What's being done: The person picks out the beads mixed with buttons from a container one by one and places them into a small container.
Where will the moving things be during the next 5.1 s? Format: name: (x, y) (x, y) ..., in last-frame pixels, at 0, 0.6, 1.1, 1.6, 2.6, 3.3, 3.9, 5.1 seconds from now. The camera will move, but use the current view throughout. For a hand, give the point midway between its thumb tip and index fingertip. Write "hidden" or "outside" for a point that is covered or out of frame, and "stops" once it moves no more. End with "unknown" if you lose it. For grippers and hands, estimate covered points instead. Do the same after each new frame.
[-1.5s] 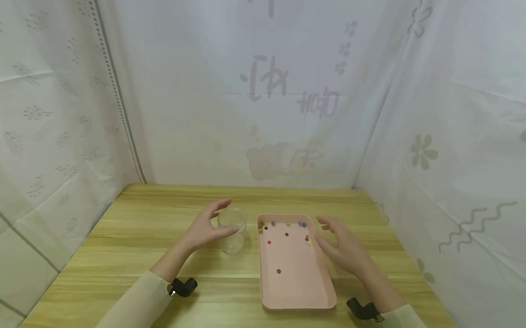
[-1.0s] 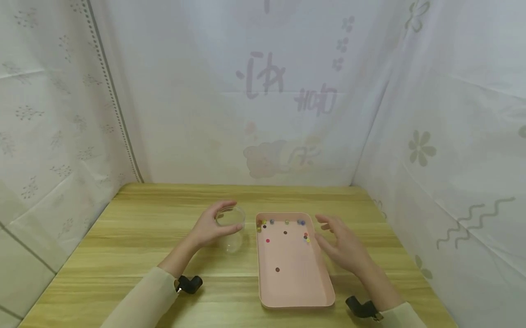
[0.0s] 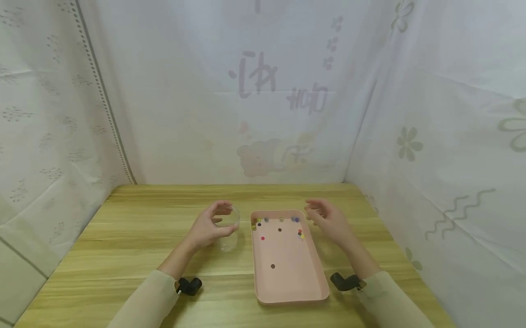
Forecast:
right hand: (316, 207) (293, 202) (283, 204) (274, 216) (265, 228) (263, 230) (263, 229) (264, 219)

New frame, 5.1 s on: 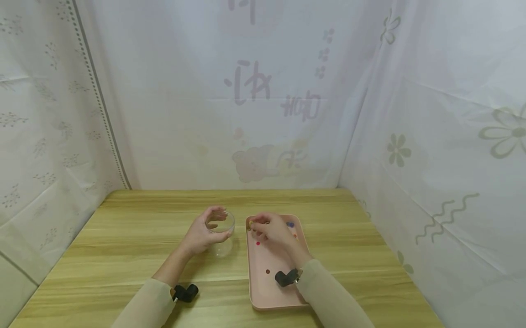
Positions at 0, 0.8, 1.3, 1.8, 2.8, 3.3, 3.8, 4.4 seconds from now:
yellow bead: (251, 223) (252, 214) (247, 208) (234, 208) (221, 221) hidden hidden hidden
right hand: (259, 225) (260, 215) (255, 209) (243, 210) (230, 222) (231, 223) (245, 206) (264, 204)

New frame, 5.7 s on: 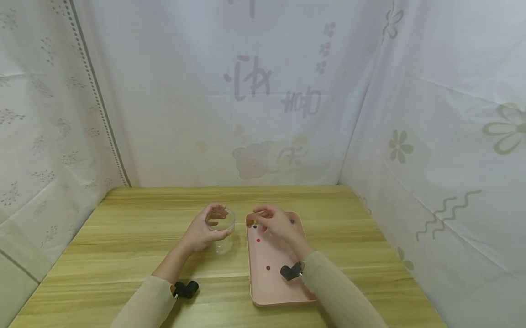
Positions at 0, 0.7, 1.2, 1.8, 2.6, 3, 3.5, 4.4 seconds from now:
gray-green bead: (249, 226) (249, 226) (249, 226) (250, 229) (250, 228) (251, 226) (251, 217) (259, 203)
right hand: (262, 216) (259, 224) (258, 228) (259, 232) (259, 230) (260, 229) (261, 218) (267, 205)

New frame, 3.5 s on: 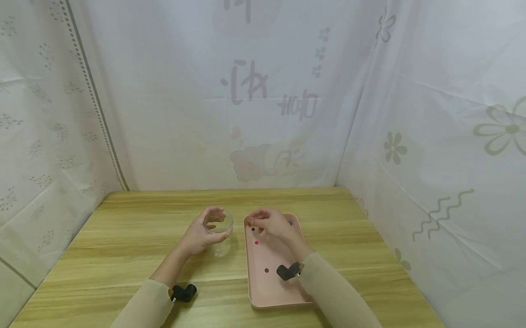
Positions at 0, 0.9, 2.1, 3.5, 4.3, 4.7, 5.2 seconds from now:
gray-green bead: (249, 220) (257, 205) (244, 204) (224, 215) hidden hidden hidden
right hand: (258, 220) (264, 207) (251, 206) (232, 218) (239, 210) (255, 204) (271, 205)

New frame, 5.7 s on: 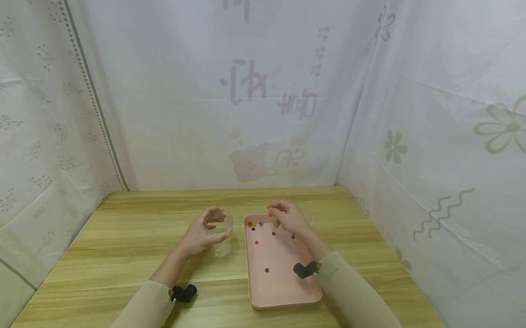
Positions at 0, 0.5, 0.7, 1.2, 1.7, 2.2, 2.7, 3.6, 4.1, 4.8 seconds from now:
red-brown bead: (250, 224) (250, 224) (250, 224) (250, 224) (250, 224) (249, 231) (249, 232) (251, 228) (252, 222) (253, 213)
right hand: (277, 209) (269, 212) (265, 218) (259, 224) (258, 231) (258, 235) (257, 236) (259, 231) (260, 225) (263, 215)

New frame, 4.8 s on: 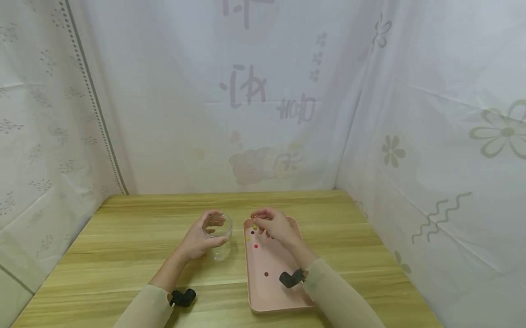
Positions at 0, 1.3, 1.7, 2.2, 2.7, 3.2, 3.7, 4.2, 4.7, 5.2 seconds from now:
red-brown bead: (252, 216) (230, 214) (226, 218) (223, 224) (221, 224) hidden hidden hidden hidden hidden
right hand: (262, 218) (239, 217) (235, 220) (231, 226) (231, 226) (247, 211) (271, 208) (278, 213) (270, 225) (264, 231)

